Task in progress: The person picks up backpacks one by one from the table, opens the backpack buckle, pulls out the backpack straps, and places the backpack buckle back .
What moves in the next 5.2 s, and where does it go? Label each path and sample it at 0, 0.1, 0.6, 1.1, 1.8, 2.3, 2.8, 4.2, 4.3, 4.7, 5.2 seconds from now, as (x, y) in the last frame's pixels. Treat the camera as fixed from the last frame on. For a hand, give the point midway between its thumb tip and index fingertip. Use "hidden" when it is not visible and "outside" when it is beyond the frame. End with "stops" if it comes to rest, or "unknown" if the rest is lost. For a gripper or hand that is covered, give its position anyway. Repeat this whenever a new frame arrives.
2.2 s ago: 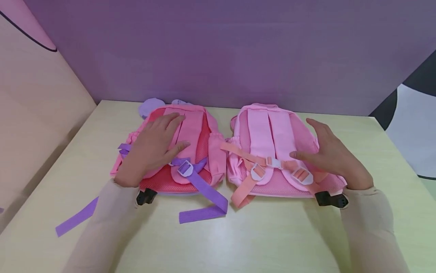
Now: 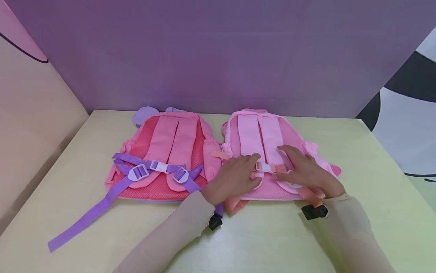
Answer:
right hand: (282, 161) (281, 161) (279, 161) (278, 160) (278, 160) (277, 160) (268, 164) (271, 168) stops

